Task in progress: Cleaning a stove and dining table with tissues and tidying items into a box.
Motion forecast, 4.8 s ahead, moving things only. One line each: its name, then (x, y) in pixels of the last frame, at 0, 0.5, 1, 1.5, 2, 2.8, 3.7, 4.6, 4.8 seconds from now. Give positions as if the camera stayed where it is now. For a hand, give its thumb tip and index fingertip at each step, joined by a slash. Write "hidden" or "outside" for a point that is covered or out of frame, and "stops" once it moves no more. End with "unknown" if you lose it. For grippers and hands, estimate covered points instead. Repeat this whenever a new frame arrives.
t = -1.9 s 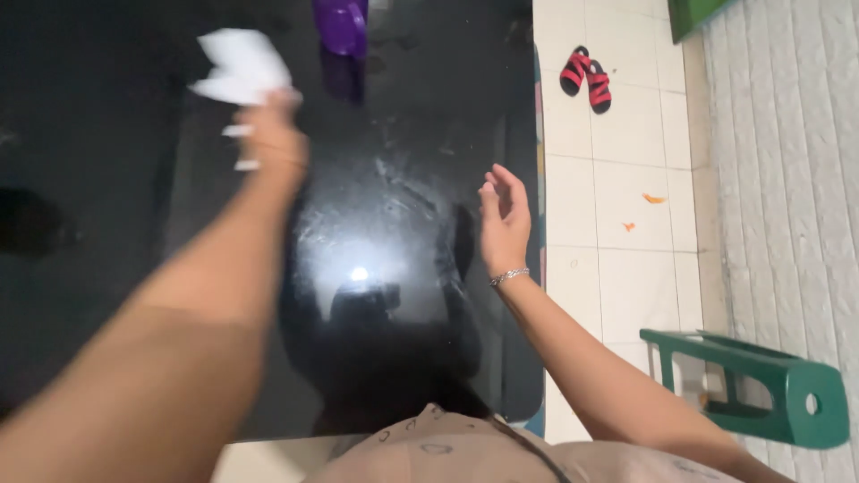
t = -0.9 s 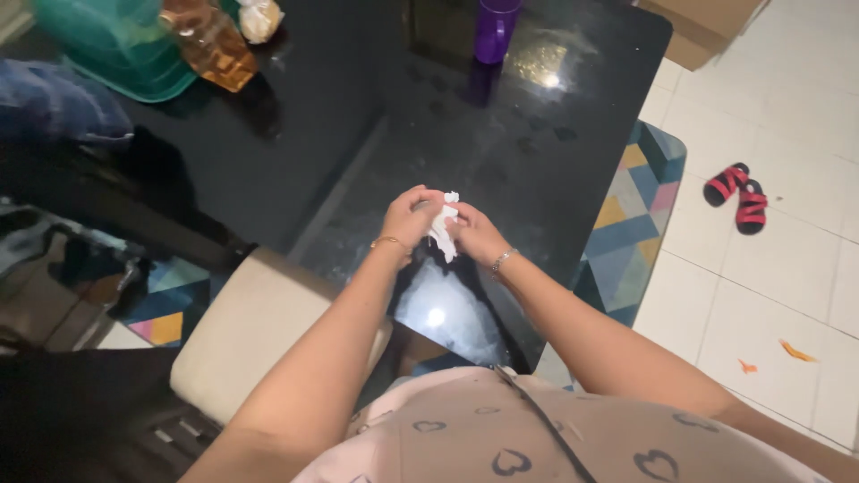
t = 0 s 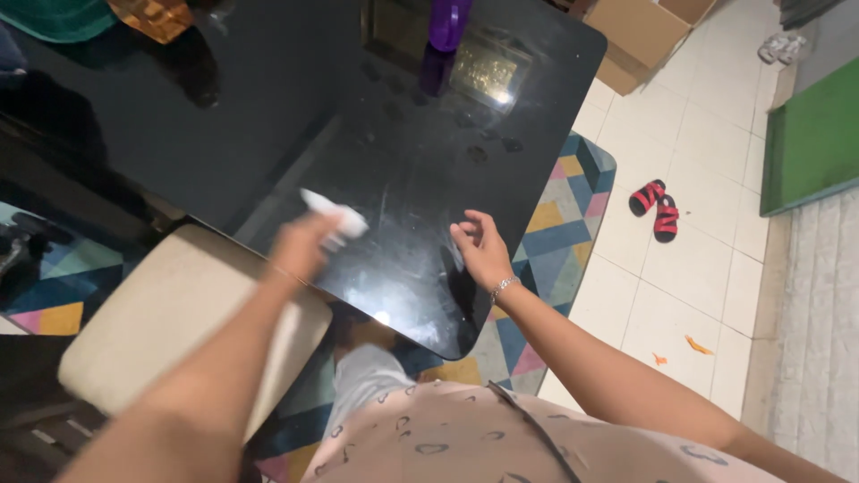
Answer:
white tissue: (336, 216) (413, 254) (492, 254) (544, 191) (542, 134) (546, 39) outside outside outside
left hand: (330, 230)/(341, 218) (405, 259)/(414, 256) (488, 241)/(491, 247) (553, 201)/(554, 193) (532, 150)/(550, 132) (551, 43)/(544, 45) outside outside outside
right hand: (452, 228)/(467, 212) (441, 193)/(458, 179) (504, 175)/(517, 165) (618, 190)/(624, 181) (611, 142)/(613, 136) (589, 2)/outside outside outside outside

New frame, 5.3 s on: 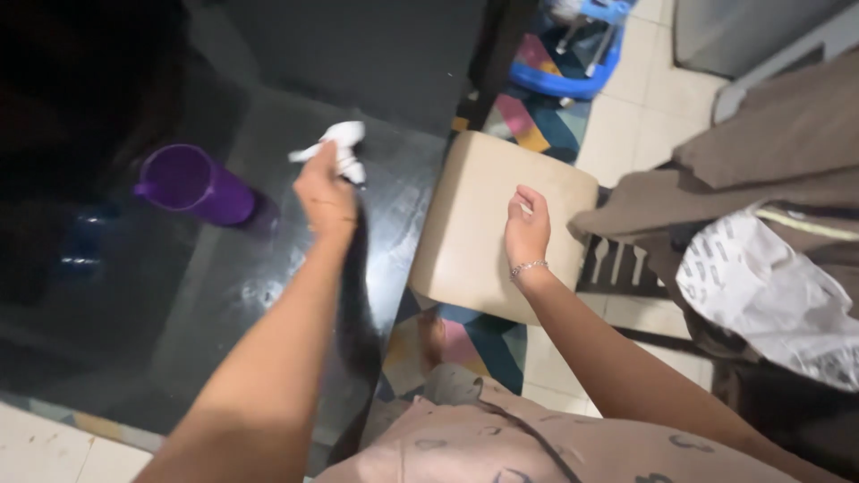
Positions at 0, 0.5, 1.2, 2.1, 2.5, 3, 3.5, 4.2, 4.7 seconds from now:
white tissue: (340, 146) (347, 215) (358, 236) (330, 196) (297, 79) (266, 23) (312, 229) (327, 427) (272, 433)
purple plastic mug: (195, 186) (195, 186) (195, 186) (195, 186) (223, 60) outside stops
left hand: (350, 157)/(362, 149) (332, 237)/(340, 220) (346, 320)/(339, 289) (254, 234)/(184, 249) (270, 95)/(208, 78) outside (271, 293)/(254, 273) outside/(234, 480) (261, 482)/(231, 475)
right hand: (512, 201)/(517, 188) (372, 216)/(368, 196) (366, 257)/(340, 240) (339, 226)/(313, 216) (297, 104)/(279, 88) (262, 20)/(254, 23) (319, 255)/(307, 258) (316, 420)/(309, 426) (278, 441)/(272, 425)

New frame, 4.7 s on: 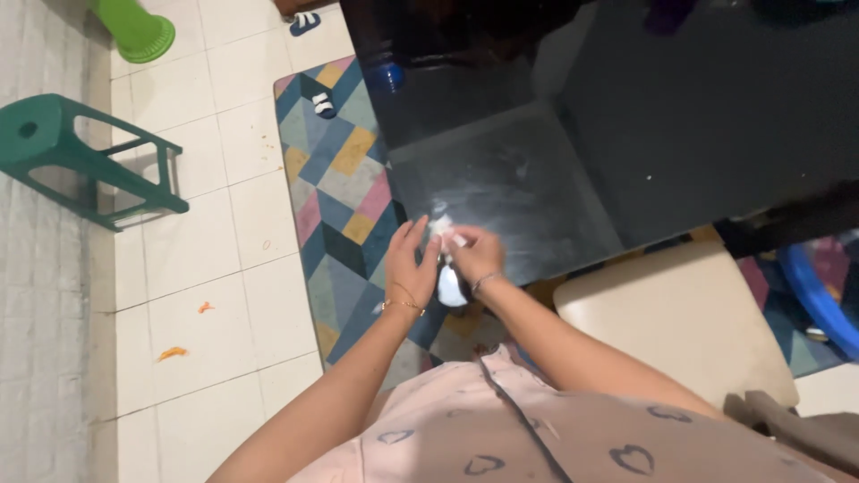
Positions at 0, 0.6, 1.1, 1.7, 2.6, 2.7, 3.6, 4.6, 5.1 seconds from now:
white tissue: (444, 235) (454, 212) (401, 82) outside (416, 106) (391, 54) (567, 266) (689, 130) (673, 98)
left hand: (433, 241)/(423, 220) (445, 201)/(448, 188) (396, 88)/(407, 81) outside (411, 108)/(423, 119) (383, 50)/(399, 59) (544, 270)/(570, 269) (686, 126)/(698, 128) (661, 99)/(674, 99)
right hand: (444, 242)/(447, 232) (480, 196)/(471, 196) (445, 154)/(486, 116) (442, 26)/(491, 9) (471, 118)/(505, 113) (457, 153)/(497, 145) (565, 315)/(600, 296) (770, 252)/(808, 244) (733, 167)/(771, 158)

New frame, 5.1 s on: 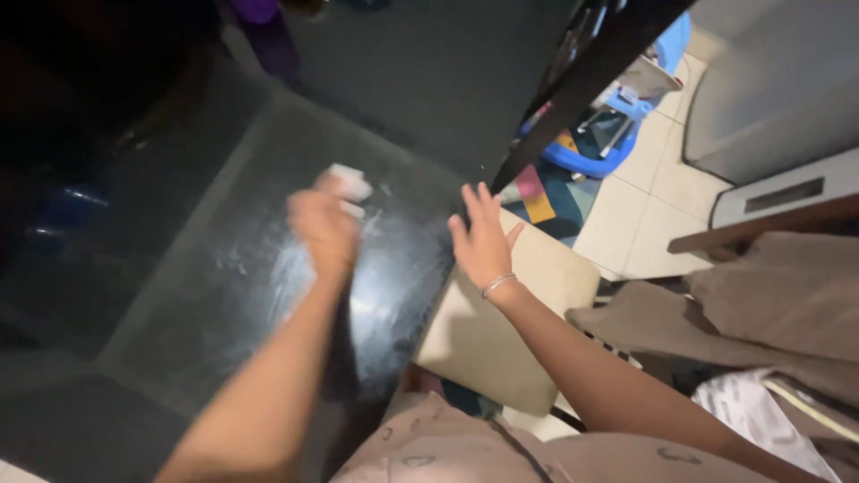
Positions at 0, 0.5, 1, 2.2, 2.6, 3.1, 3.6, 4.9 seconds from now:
white tissue: (349, 186) (429, 124) (292, 107) outside outside hidden hidden outside
left hand: (339, 195)/(351, 185) (460, 144)/(462, 138) (300, 104)/(308, 98) outside outside outside outside/(752, 445) outside
right hand: (447, 218)/(468, 184) (427, 264)/(456, 219) (428, 264)/(457, 217) (492, 466)/(489, 419) outside outside outside/(831, 456) outside

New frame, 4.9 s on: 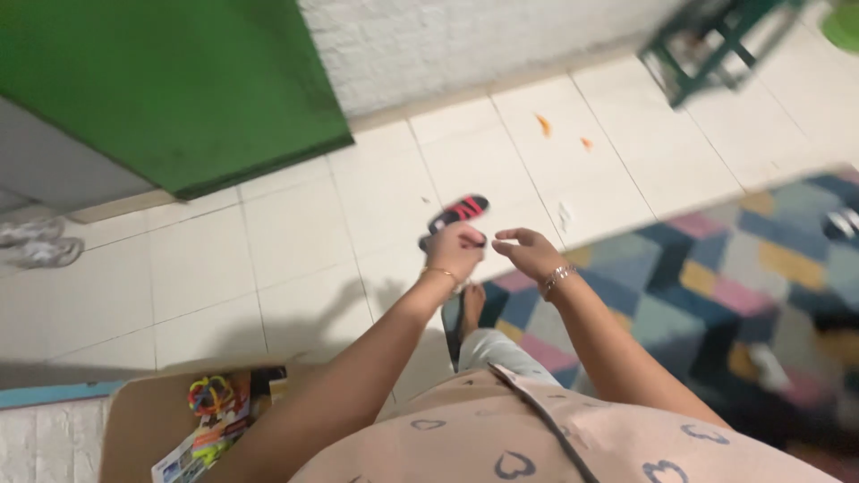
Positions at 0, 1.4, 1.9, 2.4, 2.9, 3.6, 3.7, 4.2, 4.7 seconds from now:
left hand: (480, 250)/(477, 239) outside (590, 1)/(593, 7) (722, 26)/(724, 38) outside outside outside outside outside
right hand: (493, 246)/(496, 240) (581, 31)/(584, 44) (583, 45)/(588, 59) (703, 81)/(726, 96) (803, 48)/(811, 67) outside outside outside outside

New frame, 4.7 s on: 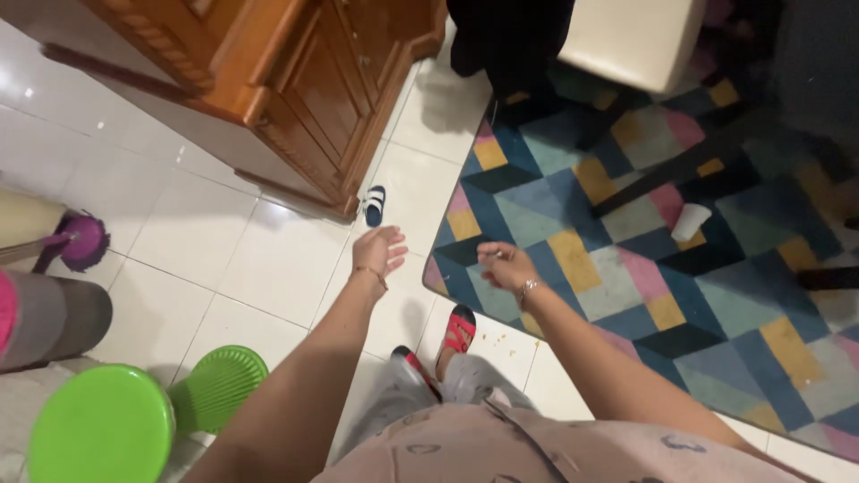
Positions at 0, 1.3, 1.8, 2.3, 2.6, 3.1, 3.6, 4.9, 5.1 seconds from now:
small navy sandal with white straps: (374, 205) (385, 219) (439, 188) (492, 177) (534, 240) outside outside outside outside
small navy sandal with white straps: hidden (492, 251) (462, 197) (518, 198) (543, 288) outside outside outside outside
left hand: (393, 232)/(397, 233) (390, 226)/(387, 214) (429, 185)/(439, 181) (484, 192)/(496, 183) (506, 280)/(524, 263) outside outside outside outside
right hand: (481, 260)/(479, 255) (498, 255)/(504, 248) (455, 200)/(456, 193) (510, 207)/(516, 197) (524, 291)/(538, 286) outside outside outside outside

